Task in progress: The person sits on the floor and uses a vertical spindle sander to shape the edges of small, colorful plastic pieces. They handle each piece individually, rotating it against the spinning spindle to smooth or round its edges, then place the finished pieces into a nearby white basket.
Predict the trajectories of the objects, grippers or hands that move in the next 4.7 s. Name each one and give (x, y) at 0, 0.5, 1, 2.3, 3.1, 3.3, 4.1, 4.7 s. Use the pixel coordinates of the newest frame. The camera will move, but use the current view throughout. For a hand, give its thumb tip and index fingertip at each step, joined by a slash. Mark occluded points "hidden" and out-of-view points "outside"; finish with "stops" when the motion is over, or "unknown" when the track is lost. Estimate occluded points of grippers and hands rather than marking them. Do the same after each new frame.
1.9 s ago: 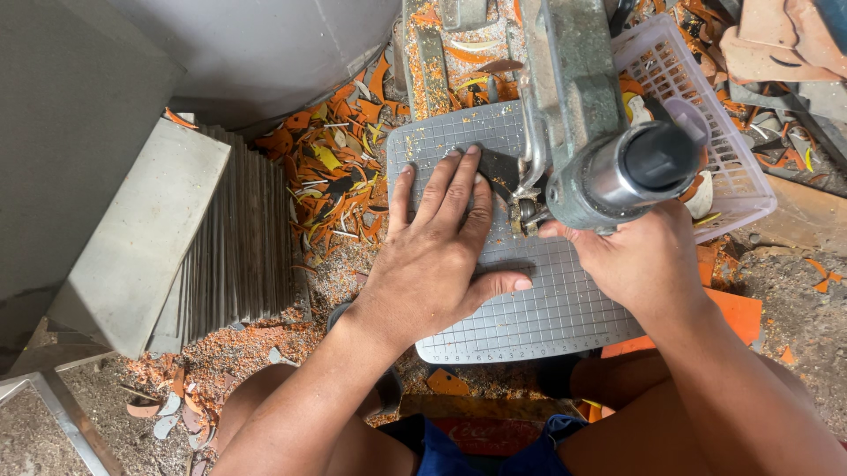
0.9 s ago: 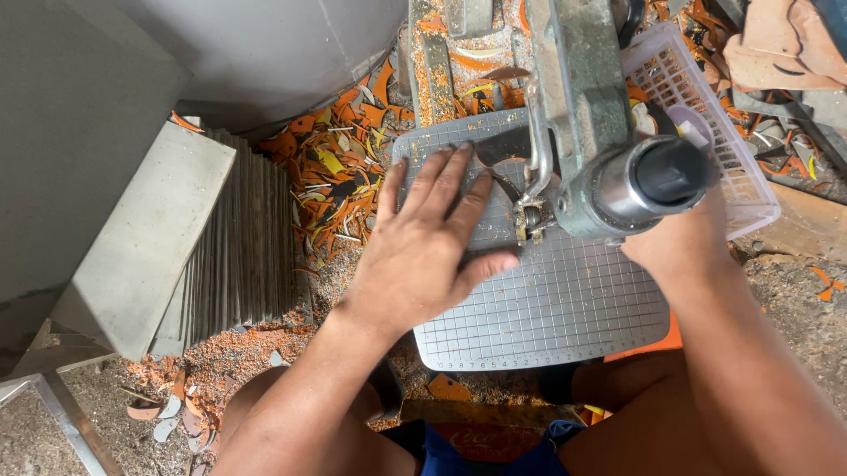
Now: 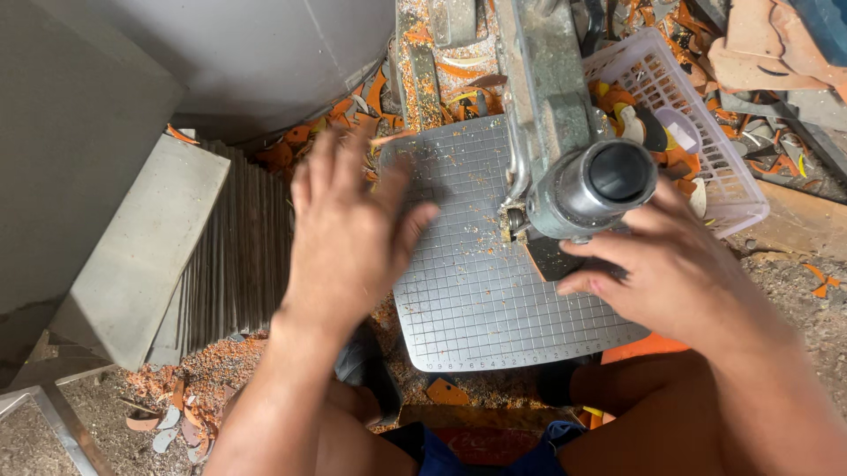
black curved plastic piece: (553, 258) (534, 262) (531, 263) hidden hidden hidden (630, 117) (630, 117)
orange curved plastic piece: hidden hidden hidden hidden hidden (493, 451) (531, 293) (518, 282)
left hand: (429, 211)/(401, 157) (485, 315)/(492, 258) (484, 317)/(491, 261) (480, 317)/(489, 259) (478, 314)/(485, 253) (477, 316)/(488, 256) (506, 365)/(496, 308) (493, 338)/(480, 302)
right hand: (570, 295)/(571, 255) (563, 284)/(549, 265) (556, 285)/(548, 267) (547, 363)/(534, 325) (471, 394)/(460, 380) (533, 465)/(507, 453) (569, 325)/(554, 286) (554, 315)/(539, 276)

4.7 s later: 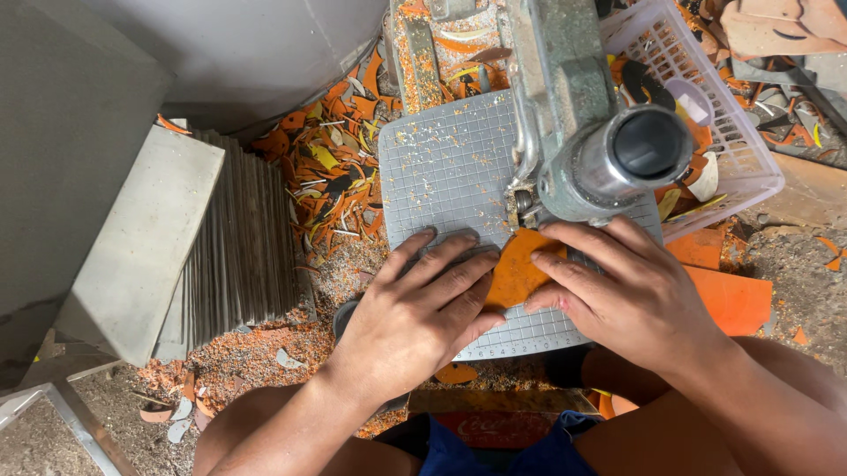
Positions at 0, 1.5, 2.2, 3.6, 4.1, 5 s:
orange curved plastic piece: (521, 266) (521, 257) (526, 246) (523, 233) (524, 240) (516, 215)
left hand: (497, 324)/(482, 288) (499, 308)/(480, 279) (516, 290)/(498, 260) (537, 267)/(505, 244) (519, 311)/(491, 219) (519, 287)/(485, 202)
right hand: (559, 299)/(543, 259) (560, 275)/(544, 247) (565, 245)/(552, 228) (552, 218)/(556, 200) (528, 287)/(557, 262) (520, 267)/(560, 255)

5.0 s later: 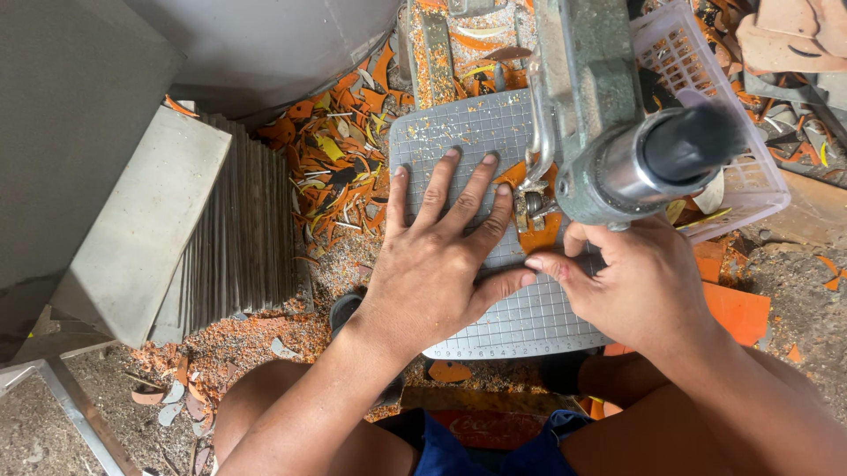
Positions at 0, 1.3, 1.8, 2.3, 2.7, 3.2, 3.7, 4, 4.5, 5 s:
orange curved plastic piece: (535, 212) (510, 163) (506, 160) (501, 140) (503, 132) (680, 211) (657, 217) (719, 120) (698, 156) hidden
thin orange plastic offcut: hidden hidden hidden (505, 186) (488, 178) (505, 201) (511, 207) (499, 205) hidden hidden
left hand: (533, 284)/(503, 197) (535, 272)/(490, 186) (534, 268)/(485, 184) (528, 263)/(483, 181) (483, 210)/(509, 177) (491, 204)/(474, 184) (507, 222)/(491, 196) (484, 217)/(461, 196) (416, 192)/(388, 157) (425, 223)/(392, 176)
right hand: (534, 265)/(576, 255) (555, 233)/(566, 194) (571, 209)/(558, 180) (581, 183)/(566, 140) (550, 149)/(547, 115) (689, 187)/(679, 157) (687, 221)/(677, 187) (777, 139)/(802, 108) (656, 297)/(643, 285) (433, 397)/(421, 376)

